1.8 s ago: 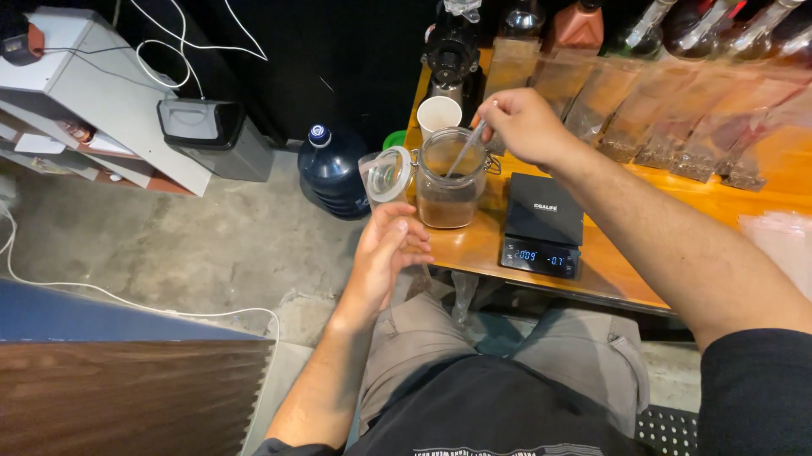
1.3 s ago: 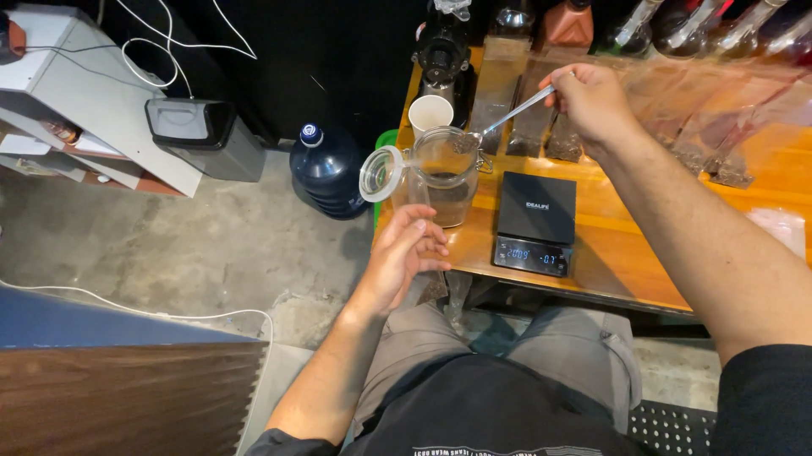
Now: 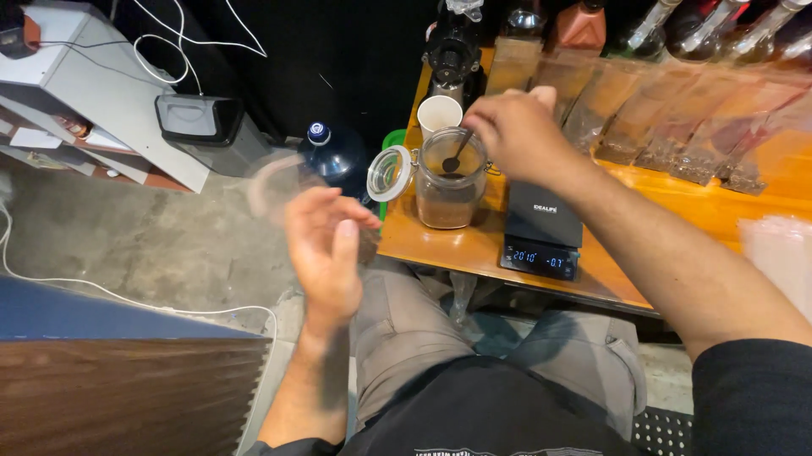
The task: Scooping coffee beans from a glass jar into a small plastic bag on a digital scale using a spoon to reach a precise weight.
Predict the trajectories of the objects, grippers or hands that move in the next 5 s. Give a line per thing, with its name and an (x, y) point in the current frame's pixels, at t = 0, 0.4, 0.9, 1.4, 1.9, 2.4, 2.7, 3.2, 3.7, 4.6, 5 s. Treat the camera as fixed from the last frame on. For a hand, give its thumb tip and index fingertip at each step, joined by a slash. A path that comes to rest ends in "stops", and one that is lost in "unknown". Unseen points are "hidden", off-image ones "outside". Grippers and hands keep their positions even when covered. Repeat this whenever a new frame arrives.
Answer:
long metal spoon: (462, 146) (452, 167) (486, 136) (514, 111) (491, 133) (481, 126) (487, 130) (495, 137) (535, 105) (450, 152) (450, 152)
small clear plastic bag with coffee: (304, 203) (308, 202) (411, 226) (436, 233) (444, 228) (377, 213) (320, 215) (413, 229) (437, 227) (419, 227) (483, 233)
left hand: (348, 220)/(337, 197) (337, 214)/(336, 192) (413, 226)/(421, 212) (442, 228)/(451, 221) (452, 227)/(461, 218) (408, 226)/(401, 202) (346, 222)/(336, 195) (415, 220)/(423, 212) (441, 221)/(453, 215) (405, 217)/(427, 200) (472, 231)/(501, 222)
right hand: (467, 120)/(465, 130) (443, 154)/(445, 167) (525, 103)/(509, 112) (567, 74)/(552, 82) (521, 94)/(507, 111) (513, 82)/(503, 98) (448, 163)/(450, 170) (526, 105)/(510, 115) (589, 71)/(576, 77) (491, 135)/(486, 114) (496, 205)/(496, 210)

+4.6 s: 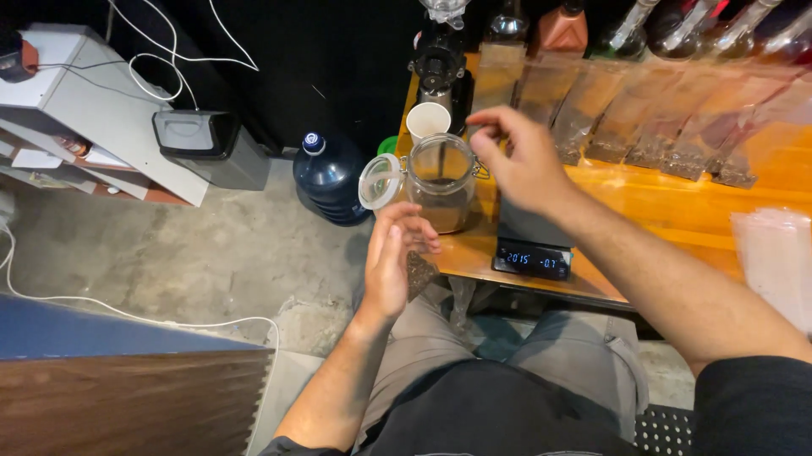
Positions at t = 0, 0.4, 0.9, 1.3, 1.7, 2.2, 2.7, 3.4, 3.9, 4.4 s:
small clear plastic bag with coffee: (409, 234) (472, 238) (532, 238) (560, 229) (644, 225) (615, 191) (582, 197) (572, 199) (572, 199) (571, 188)
left hand: (392, 225)/(415, 207) (459, 237)/(489, 226) (536, 275)/(533, 257) (546, 287)/(544, 256) (461, 319)/(466, 300) (417, 329)/(413, 306) (418, 326)/(414, 303) (417, 327)/(412, 304) (416, 326)/(411, 303) (386, 290)/(374, 274)
right hand: (474, 141)/(468, 121) (480, 210)/(481, 216) (546, 237)/(540, 233) (582, 239)/(578, 233) (654, 223)/(655, 207) (653, 181)/(638, 173) (636, 206)/(649, 199) (661, 226)/(664, 222) (649, 226)/(656, 217) (608, 197)/(613, 172)

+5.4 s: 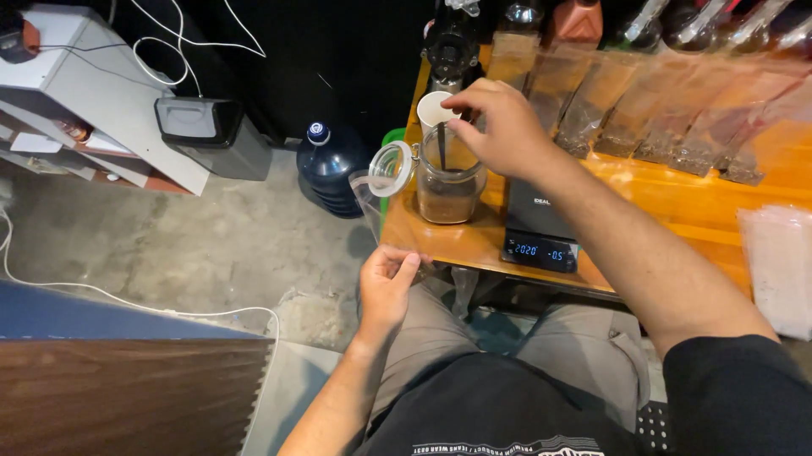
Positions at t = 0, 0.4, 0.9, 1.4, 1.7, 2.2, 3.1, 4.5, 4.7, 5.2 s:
long metal spoon: (441, 146) (447, 149) (465, 142) (542, 134) (497, 198) (496, 222) (510, 116) (457, 157) stops
small clear plastic bag with coffee: (383, 228) (385, 228) (414, 215) (453, 217) (470, 235) (479, 241) (394, 214) (580, 194) stops
left hand: (415, 254)/(413, 260) (411, 261)/(403, 267) (431, 249)/(417, 257) (466, 251)/(449, 253) (465, 244)/(486, 237) (473, 244)/(501, 242) (393, 234)/(416, 214) (433, 329)/(432, 312) stops
right hand: (449, 122)/(442, 107) (443, 131)/(446, 128) (474, 108)/(474, 121) (603, 81)/(590, 97) (523, 154)/(513, 168) (511, 177)/(510, 195) (560, 72)/(563, 90) (682, 219)/(685, 222) (678, 222)/(672, 226) (658, 217)/(661, 217)

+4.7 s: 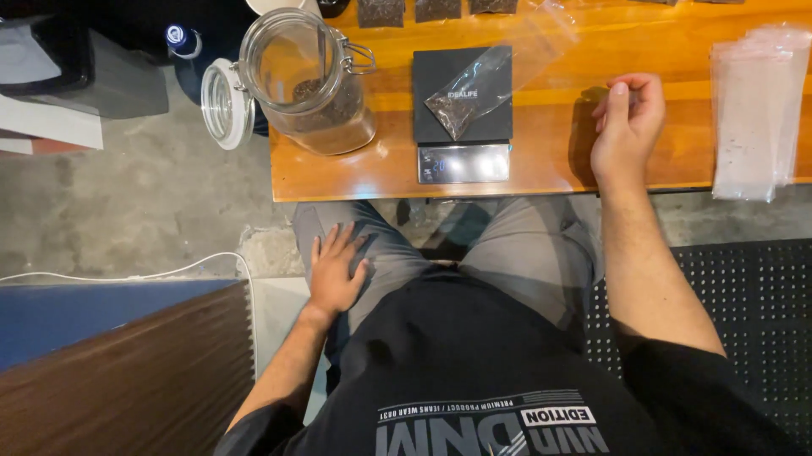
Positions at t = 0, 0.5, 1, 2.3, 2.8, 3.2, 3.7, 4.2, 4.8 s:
small clear plastic bag with coffee: (495, 76) (495, 76) (525, 55) outside outside outside outside outside outside
right hand: (623, 83)/(616, 89) (596, 83)/(601, 82) (551, 59)/(547, 33) outside (547, 1)/outside outside outside outside outside

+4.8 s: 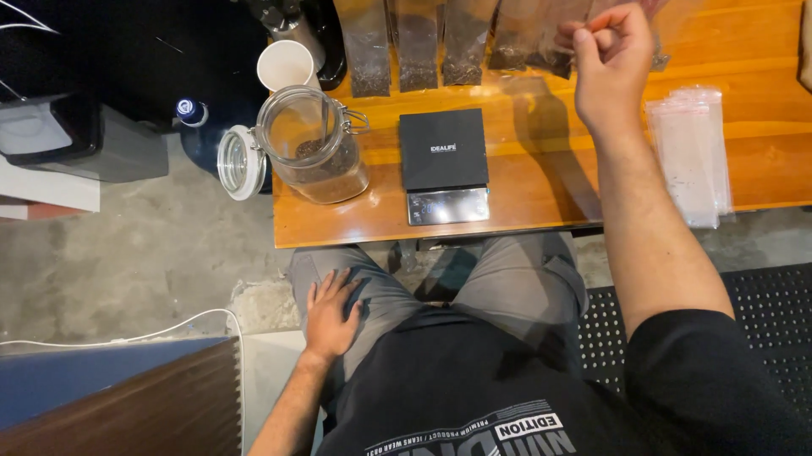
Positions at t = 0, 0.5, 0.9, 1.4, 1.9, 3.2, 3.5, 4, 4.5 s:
small clear plastic bag with coffee: (571, 32) (587, 52) (559, 97) (529, 48) (509, 47) (515, 11) stops
left hand: (361, 300)/(360, 281) (360, 301)/(361, 281) (361, 300)/(361, 281) (361, 301)/(360, 281) (361, 299)/(362, 280) (345, 270)/(329, 249) (356, 290)/(321, 255) (365, 357)/(358, 323) (355, 329)/(327, 295)
right hand: (581, 32)/(595, 28) (601, 49)/(602, 43) (556, 103)/(563, 86) (548, 40)/(544, 36) (505, 99)/(491, 87) (537, 270)/(556, 241) (519, 310)/(528, 274) (563, 332)/(592, 293) (536, 321)/(553, 280)

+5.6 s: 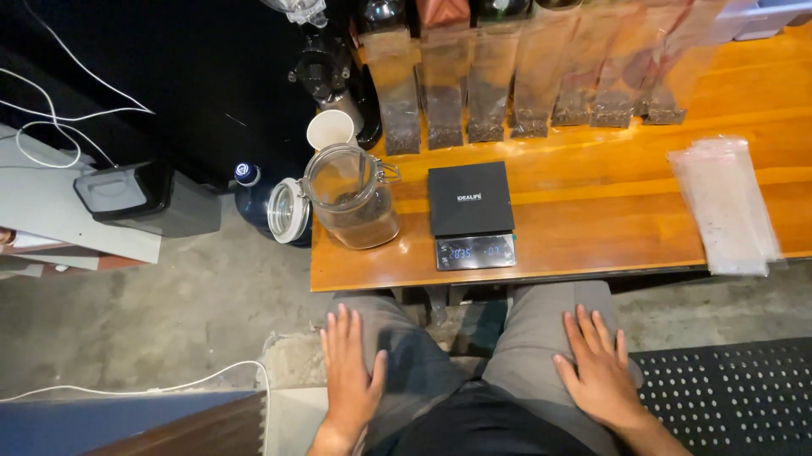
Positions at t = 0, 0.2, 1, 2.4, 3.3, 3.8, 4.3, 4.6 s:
empty clear plastic bag: hidden hidden hidden (709, 209) (580, 293) (483, 369) (484, 375) (457, 372)
left hand: (380, 352)/(357, 313) (382, 398)/(372, 356) (391, 366)/(390, 329) (377, 337)/(374, 313) (376, 358)/(376, 329) (379, 380)/(376, 348) (377, 378)/(376, 347) (449, 396)/(447, 358)
right hand: (556, 358)/(566, 315) (606, 341)/(616, 304) (557, 353)/(563, 322) (725, 234)/(731, 228) (628, 328)/(619, 328) (519, 388)/(518, 388) (522, 392)/(519, 394) (508, 391)/(498, 385)

